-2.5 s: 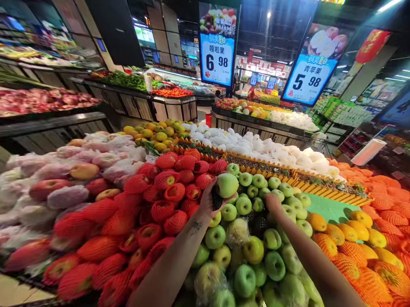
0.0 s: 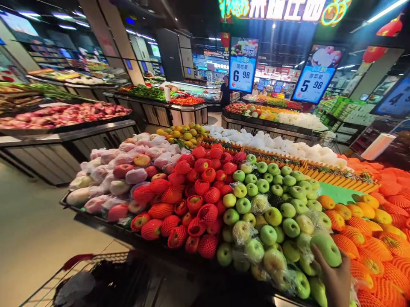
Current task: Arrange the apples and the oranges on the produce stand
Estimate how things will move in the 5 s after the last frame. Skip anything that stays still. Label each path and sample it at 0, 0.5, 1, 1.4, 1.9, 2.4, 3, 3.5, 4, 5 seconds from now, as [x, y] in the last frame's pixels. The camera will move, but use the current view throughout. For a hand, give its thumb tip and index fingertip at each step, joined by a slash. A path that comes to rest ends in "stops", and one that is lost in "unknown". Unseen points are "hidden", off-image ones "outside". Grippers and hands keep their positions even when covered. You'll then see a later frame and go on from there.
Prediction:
large green apple: [325, 250] [348, 244] [311, 251] [289, 251] [292, 267] [295, 265] stops
yellow-green apple: [273, 216] [273, 216] [276, 196] [261, 224] [262, 221] stops
black foam net: hidden hidden hidden hidden hidden hidden [280, 202] [280, 202] [277, 200] [270, 193]
right hand: [313, 248]/[331, 247] [337, 240]/[357, 242] [306, 258]/[313, 241] [298, 266]/[286, 240] [303, 269]/[288, 252] [294, 211]/[283, 203] [315, 202]/[318, 194] [313, 204]/[314, 191] [275, 211]/[276, 197] [287, 201]/[277, 202]

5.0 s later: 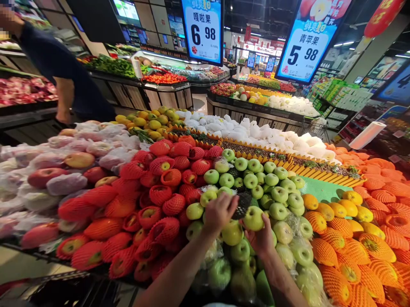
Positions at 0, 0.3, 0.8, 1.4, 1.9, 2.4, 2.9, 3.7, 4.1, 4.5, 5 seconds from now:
black foam net: [242, 205] [224, 190] [224, 190] [220, 191] [228, 187] [237, 191] [205, 183] [208, 196] hidden hidden hidden
light green apple: [254, 218] [258, 204] hidden hidden hidden hidden hidden hidden hidden hidden hidden
plastic-wrapped yellowish apple: [235, 210] [235, 210] [235, 210] [235, 210] [235, 210] [235, 210] [235, 210] [262, 202] [263, 214] [250, 217] [250, 217]
black foam net: hidden hidden hidden hidden hidden hidden hidden hidden [247, 187] [251, 182] [235, 173]
left hand: [235, 196]/[233, 203] [219, 192]/[226, 190] [219, 197]/[227, 193] [216, 196]/[225, 191] [240, 205]/[235, 183] [236, 197]/[236, 188] [207, 185]/[203, 183] [226, 193]/[228, 191] [257, 197]/[248, 190] [257, 185]/[252, 186] [242, 189]/[244, 178]
right hand: [261, 214]/[251, 212] [259, 214]/[256, 197] [246, 192]/[244, 193] [247, 202]/[244, 195] [249, 195]/[255, 190] [263, 182]/[254, 182] [247, 201]/[240, 193] [262, 208]/[263, 195] [266, 214]/[262, 204] [264, 201]/[268, 184] [263, 192]/[267, 182]

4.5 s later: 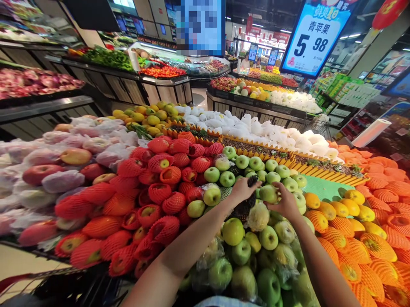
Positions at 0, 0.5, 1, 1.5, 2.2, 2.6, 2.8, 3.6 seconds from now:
black foam net: [252, 181] [236, 171] hidden hidden hidden hidden [248, 175] [249, 173]
left hand: [259, 185]/[254, 185] [243, 187]/[245, 176] [245, 187]/[245, 177] [241, 191]/[244, 181] [242, 185]/[241, 178] [240, 191]/[245, 180] [245, 182]/[243, 169] [249, 176]/[246, 173]
right hand: [266, 201]/[270, 183] [265, 191]/[269, 181] [265, 204]/[260, 186] [261, 206]/[261, 189] [253, 185]/[257, 171] [260, 187]/[254, 173] [262, 183]/[257, 178] [258, 178]/[258, 177]

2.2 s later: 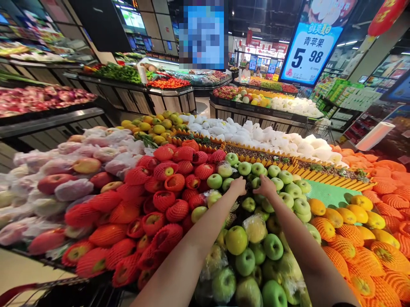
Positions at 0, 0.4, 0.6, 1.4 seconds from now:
left hand: [244, 192]/[243, 185] [243, 198]/[247, 187] [248, 189]/[245, 176] [251, 183]/[249, 179]
right hand: [255, 192]/[259, 177] [263, 194]/[256, 180] [265, 189]/[260, 184] [261, 184]/[260, 183]

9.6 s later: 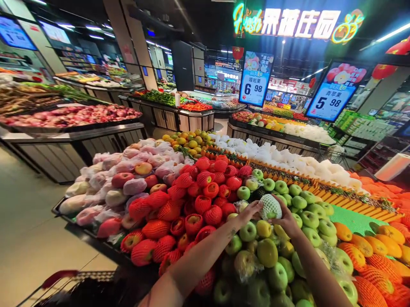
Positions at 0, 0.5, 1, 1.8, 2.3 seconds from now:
white foam net: [270, 207] [261, 202] [268, 211] hidden hidden
pale green apple: [270, 209] [263, 204] [271, 213] [264, 208] hidden
right hand: [270, 221]/[271, 197] [270, 209]/[272, 205] [267, 219]/[269, 206] [267, 218]/[263, 199] [278, 223]/[269, 208]

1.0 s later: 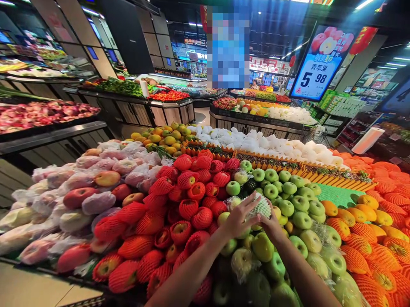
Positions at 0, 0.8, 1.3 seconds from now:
pale green apple: [263, 209] [256, 201] hidden
right hand: [259, 217]/[260, 200] [260, 211]/[254, 192] [272, 215]/[261, 201]

